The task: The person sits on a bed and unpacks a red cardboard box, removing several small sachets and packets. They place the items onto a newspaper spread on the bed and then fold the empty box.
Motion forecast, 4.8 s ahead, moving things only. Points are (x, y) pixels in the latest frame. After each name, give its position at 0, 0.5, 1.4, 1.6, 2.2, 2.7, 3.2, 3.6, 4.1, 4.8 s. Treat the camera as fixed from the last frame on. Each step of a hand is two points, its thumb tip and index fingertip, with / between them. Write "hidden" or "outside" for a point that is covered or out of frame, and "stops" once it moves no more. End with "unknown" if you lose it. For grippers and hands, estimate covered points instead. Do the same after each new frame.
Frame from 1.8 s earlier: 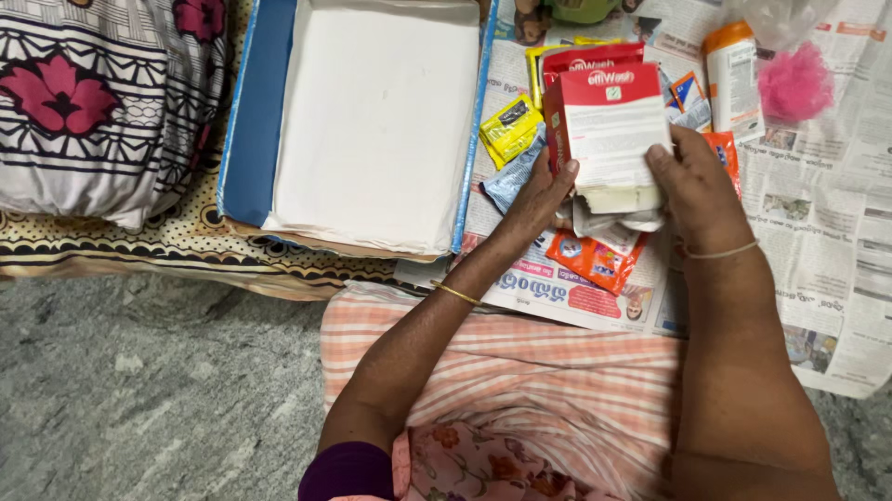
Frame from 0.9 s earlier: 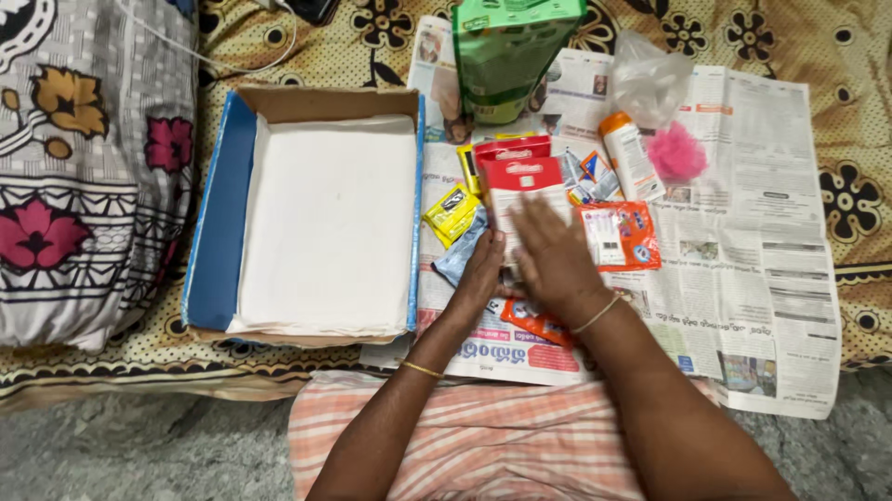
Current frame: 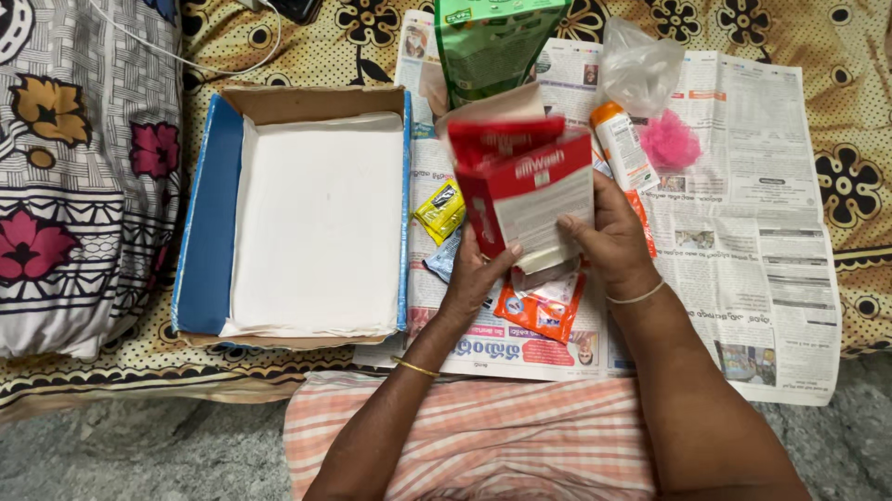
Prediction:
red and white effiWash cardboard box: (530, 202) (519, 207) (498, 191) (470, 171) (531, 206) (469, 173) (480, 176) (476, 173) (487, 178) (541, 215)
red and silver effiWash sachet: hidden hidden hidden hidden hidden (575, 239) (631, 250) stops
left hand: (521, 248)/(497, 205) (512, 252)/(488, 215) (497, 237)/(466, 203) (483, 229)/(452, 195) (517, 260)/(494, 214) (481, 233)/(459, 199) (487, 240)/(469, 207) (484, 237)/(467, 207) (489, 242)/(474, 210) (518, 249)/(495, 211)
right hand: (563, 222)/(571, 172) (554, 254)/(543, 202) (583, 265)/(566, 213) (605, 246)/(601, 201) (552, 249)/(540, 225) (626, 235)/(615, 212) (519, 284)/(515, 214) (583, 207)/(600, 158) (494, 290)/(495, 232) (612, 188)/(629, 149)

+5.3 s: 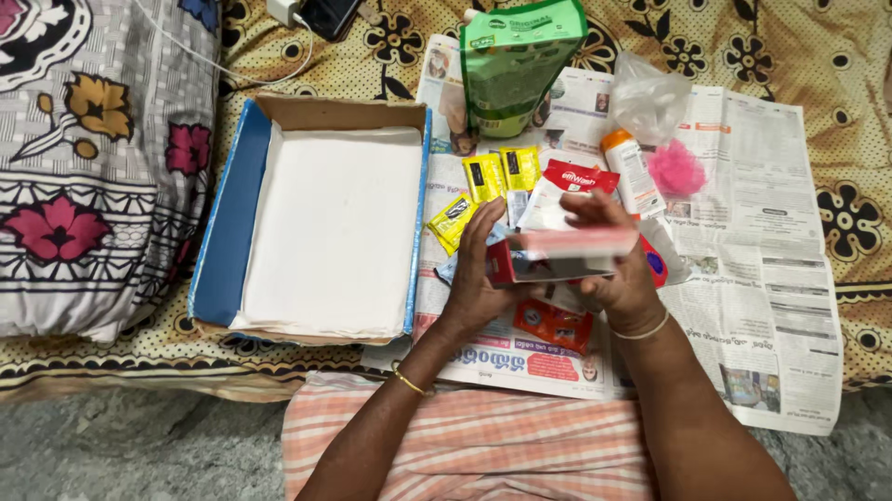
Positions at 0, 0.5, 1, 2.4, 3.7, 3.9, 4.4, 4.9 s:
red and white effiWash cardboard box: (555, 257) (532, 231) (559, 247) (559, 226) (547, 265) (545, 260) (558, 239) (547, 233)
left hand: (541, 293)/(497, 209) (522, 271)/(488, 231) (526, 280)/(516, 237) (558, 316)/(552, 283) (524, 281)/(520, 234) (525, 278)/(519, 233) (532, 273)/(512, 228) (528, 272)/(501, 223)
right hand: (589, 283)/(594, 192) (524, 261)/(544, 214) (615, 253)/(600, 184) (616, 216)/(605, 195) (564, 277)/(557, 266) (573, 278)/(564, 259) (656, 237)/(657, 228) (597, 234)/(615, 228)

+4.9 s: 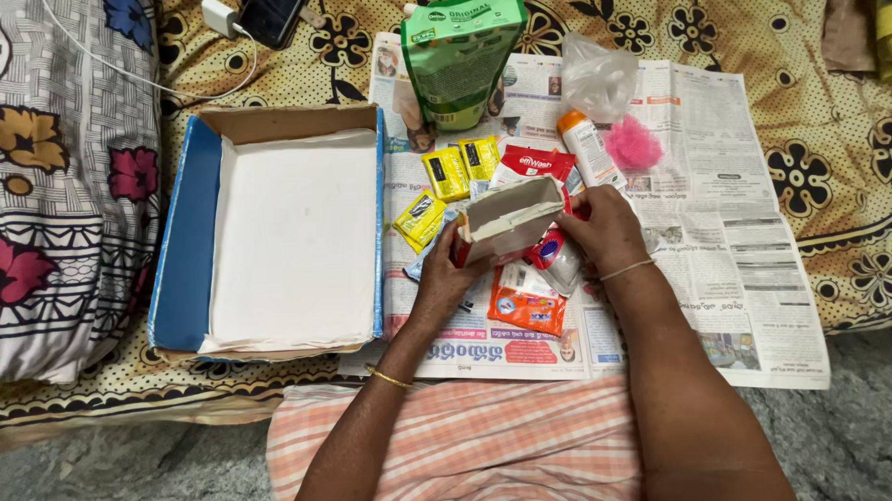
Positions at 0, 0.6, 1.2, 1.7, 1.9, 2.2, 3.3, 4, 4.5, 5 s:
red and white effiWash cardboard box: (510, 223) (490, 212) (476, 203) (518, 234) (520, 240) (518, 234) (518, 246) (516, 266) (518, 274) (522, 243)
red effiWash sachet: (571, 205) (578, 201) (569, 207) (584, 228) (579, 234) (587, 231) (551, 243) (522, 270) (504, 262) (491, 257)
left hand: (495, 263)/(465, 217) (485, 251)/(453, 217) (472, 247)/(436, 206) (495, 272)/(472, 225) (496, 273)/(476, 227) (494, 273)/(474, 225) (490, 276)/(481, 229) (503, 283)/(495, 236) (504, 287)/(498, 241) (493, 267)/(480, 228)
right hand: (560, 217)/(576, 209) (616, 190)/(619, 190) (584, 198)/(584, 179) (578, 231)/(584, 209) (581, 236)/(589, 221) (589, 224)/(599, 218) (581, 244)/(567, 224) (551, 265)/(530, 247) (563, 283)/(541, 276) (620, 195)/(627, 179)

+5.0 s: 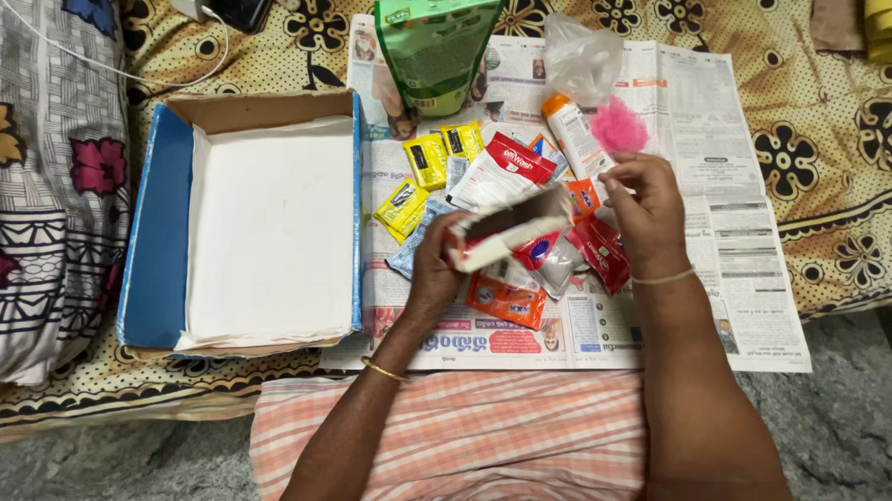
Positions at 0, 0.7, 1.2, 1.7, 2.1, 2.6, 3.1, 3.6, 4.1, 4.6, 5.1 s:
red and white effiWash cardboard box: (511, 232) (476, 219) (497, 229) (515, 237) (505, 237) (508, 224) (524, 247) stops
red and silver effiWash sachet: (605, 250) (605, 250) (605, 250) (605, 250) (605, 250) (605, 250) (605, 250) (605, 250) (596, 266) (631, 188) (618, 213)
red and white effiWash sachet: (503, 174) (513, 155) (533, 171) (595, 148) (512, 205) (473, 199) (529, 241) (534, 239) stops
red effiWash sachet: (481, 246) (449, 242) hidden hidden hidden hidden hidden hidden hidden hidden hidden
left hand: (483, 257)/(469, 217) (452, 251)/(431, 211) (470, 256)/(454, 218) (487, 263)/(473, 221) (488, 270)/(474, 220) (490, 272)/(467, 214) (493, 262)/(484, 224) (504, 282)/(488, 224) stops
right hand: (610, 182)/(617, 165) (542, 169)/(540, 168) (548, 189)/(547, 170) (642, 162)/(631, 154) (566, 215)/(562, 203) (560, 190)/(559, 177) (632, 204)/(646, 178) (603, 244)/(585, 205) (595, 244)/(578, 215) (695, 173)/(700, 173) (628, 214)/(630, 185)

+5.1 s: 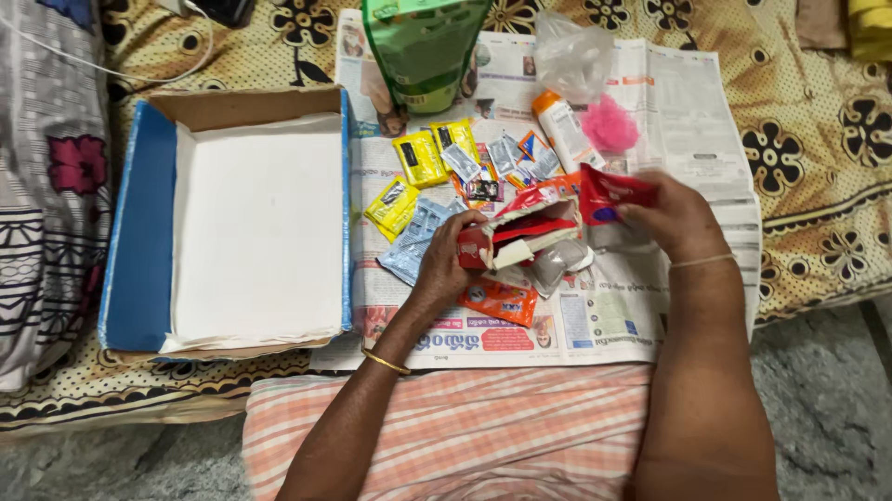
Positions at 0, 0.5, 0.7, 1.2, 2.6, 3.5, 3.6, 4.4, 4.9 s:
red and white effiWash cardboard box: (521, 238) (522, 235) (519, 238) (520, 233) (505, 234) (494, 236) (500, 235) (492, 248) (501, 224)
red and silver effiWash sachet: (617, 206) (628, 174) (642, 190) hidden (489, 228) (479, 224) (486, 223) (465, 224) (499, 214)
left hand: (498, 273)/(481, 217) (499, 268)/(482, 220) (497, 278)/(480, 224) (495, 272)/(480, 220) (489, 273)/(461, 202) (472, 264)/(448, 204) (475, 263)/(454, 212) (483, 261)/(471, 218) (487, 258)/(456, 218)
right hand: (622, 209)/(623, 180) (684, 169)/(682, 159) (714, 179)/(704, 181) (568, 226)/(579, 199) (507, 261)/(487, 215) (498, 272)/(488, 209) (503, 258)/(487, 218) (518, 266)/(509, 249) (565, 223)/(565, 197)

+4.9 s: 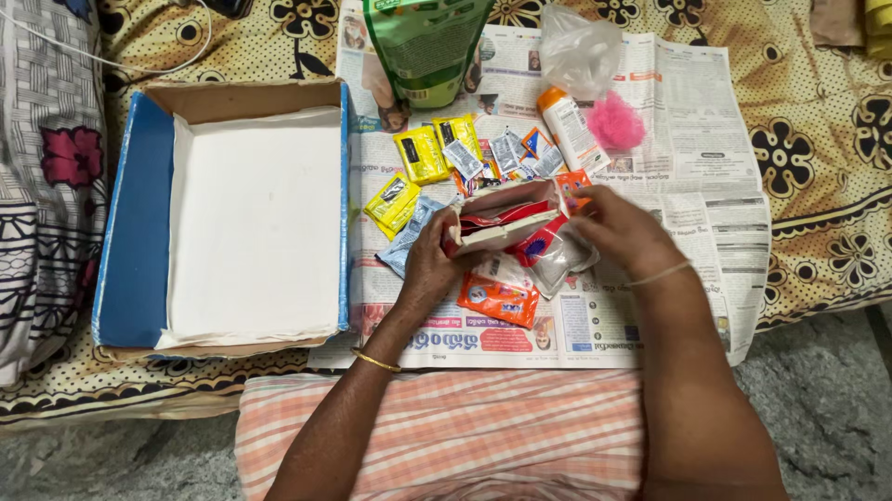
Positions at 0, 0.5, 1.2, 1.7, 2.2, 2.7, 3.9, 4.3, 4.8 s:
red and white effiWash cardboard box: (505, 223) (511, 225) (512, 230) (508, 229) (510, 225) (516, 223) (502, 258) stops
red and silver effiWash sachet: (555, 248) (567, 236) (596, 193) (539, 223) (527, 217) (533, 220) (522, 261) (512, 272) (505, 264)
left hand: (489, 257)/(458, 215) (492, 264)/(467, 208) (494, 267)/(469, 209) (495, 270)/(470, 212) (494, 267)/(468, 207) (480, 264)/(467, 202) (460, 274)/(482, 225) (483, 281)/(490, 228) (486, 273)/(484, 221)
right hand: (570, 223)/(570, 196) (566, 211)/(572, 203) (666, 186)/(653, 177) (554, 218)/(562, 209) (554, 213)/(554, 202) (520, 248)/(522, 198) (545, 252)/(529, 232) (537, 261)/(517, 243) (523, 254)/(508, 245)

